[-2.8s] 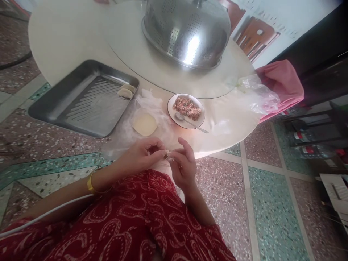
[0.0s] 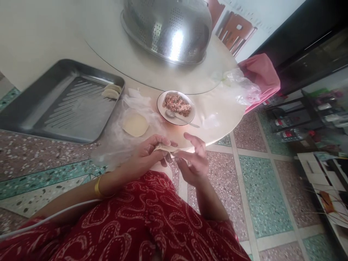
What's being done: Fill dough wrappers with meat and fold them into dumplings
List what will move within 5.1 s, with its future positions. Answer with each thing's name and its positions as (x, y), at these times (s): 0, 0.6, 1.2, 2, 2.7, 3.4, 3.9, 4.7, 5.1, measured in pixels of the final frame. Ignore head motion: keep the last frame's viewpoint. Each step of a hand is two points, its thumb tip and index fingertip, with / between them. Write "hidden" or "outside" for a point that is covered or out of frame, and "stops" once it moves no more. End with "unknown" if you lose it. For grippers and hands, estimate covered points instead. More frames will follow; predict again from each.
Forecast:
left hand: (169, 150)/(168, 147) (171, 155)/(171, 155) (169, 152)/(164, 147) (168, 150)/(170, 150) (170, 151)/(168, 147) (168, 148)/(168, 147) (172, 153)/(174, 153) (185, 172)/(187, 169) (188, 175)/(193, 169)
right hand: (178, 156)/(173, 156) (175, 150)/(173, 150) (174, 150)/(164, 149) (177, 152)/(175, 152) (176, 150)/(170, 149) (168, 154)/(170, 147) (194, 147)/(181, 134) (202, 144)/(176, 134) (200, 146)/(184, 135)

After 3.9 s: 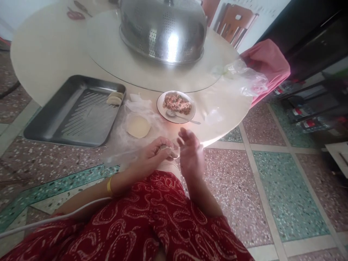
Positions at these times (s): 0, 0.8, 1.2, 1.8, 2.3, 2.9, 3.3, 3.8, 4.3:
folded dumpling: (168, 150) hidden hidden (191, 162) stops
left hand: (171, 150)/(174, 150) (186, 168)/(188, 165) (190, 171)/(195, 165) (193, 162)/(189, 164) (195, 168)/(192, 167) (194, 166)/(191, 166) (191, 164)/(191, 159) (189, 160)/(189, 158) (189, 162)/(191, 161)
right hand: (192, 142)/(180, 131) (202, 139)/(176, 131) (201, 141)/(182, 132) (200, 140)/(185, 130) (200, 140)/(184, 132) (198, 142)/(182, 136) (197, 144)/(182, 137) stops

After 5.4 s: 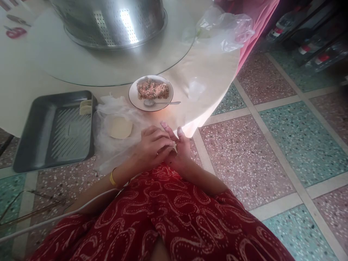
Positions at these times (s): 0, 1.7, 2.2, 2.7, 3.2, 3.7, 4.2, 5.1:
left hand: (172, 146)/(173, 146) (164, 146)/(162, 146) (161, 143)/(159, 147) (158, 143)/(158, 146) (156, 146)/(155, 146) (158, 143)/(156, 146) (158, 144)/(159, 140) (160, 144)/(160, 143)
right hand: (177, 127)/(160, 123) (173, 134)/(167, 125) (176, 132)/(169, 124) (175, 130)/(169, 123) (180, 129)/(169, 122) (179, 129)/(168, 123) (168, 135)/(166, 122) (174, 132)/(166, 123)

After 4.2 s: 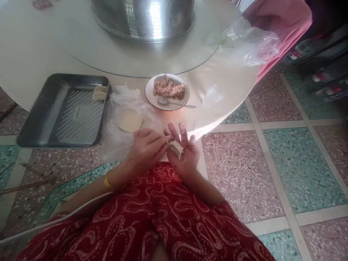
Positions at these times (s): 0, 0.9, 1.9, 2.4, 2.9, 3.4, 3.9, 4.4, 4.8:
folded dumpling: (176, 149) (177, 149) (177, 151) (177, 155) (176, 154) (175, 155) (177, 150) (175, 149) (166, 148)
left hand: (169, 144)/(170, 141) (171, 145)/(170, 144) (174, 151)/(174, 150) (174, 155)/(176, 155) (176, 156)/(179, 151) (176, 157)/(178, 152) (174, 153)/(179, 144) (169, 151)/(171, 142) (159, 152)/(171, 144)
right hand: (179, 137)/(179, 124) (186, 135)/(180, 125) (184, 134)/(171, 126) (179, 136)/(167, 131) (181, 134)/(167, 129) (182, 135)/(169, 127) (190, 131)/(174, 123) (190, 130)/(174, 123) (175, 130)/(160, 122)

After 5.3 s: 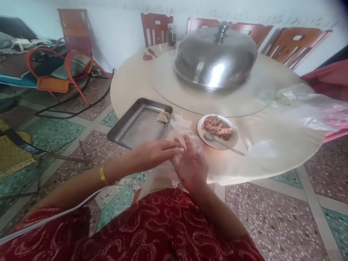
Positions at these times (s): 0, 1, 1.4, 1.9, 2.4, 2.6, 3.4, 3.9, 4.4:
folded dumpling: (180, 145) (165, 129) (161, 125) stops
right hand: (198, 145)/(186, 135) (238, 159)/(229, 143) (229, 158)/(227, 147) (213, 161)/(212, 149) (189, 164)/(185, 161) (189, 166)/(180, 162) (186, 165)/(178, 163) (185, 166)/(178, 163) (186, 161)/(180, 159)

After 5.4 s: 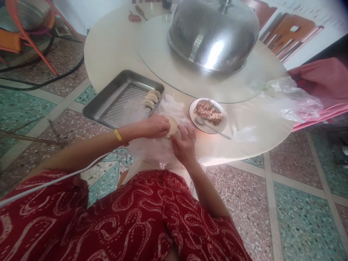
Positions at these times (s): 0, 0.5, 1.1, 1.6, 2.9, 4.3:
round dough wrapper: (170, 126) (170, 126) (166, 125) (165, 125) (168, 123) (167, 119)
left hand: (167, 132)/(163, 135) (164, 133)/(162, 134) (159, 126)/(156, 129) (156, 128)/(155, 130) (160, 127)/(158, 130) (160, 124)/(156, 126)
right hand: (174, 138)/(171, 138) (173, 138)/(170, 137) (165, 133)/(165, 136) (166, 133)/(165, 137) (169, 132)/(168, 134) (169, 126)/(168, 129)

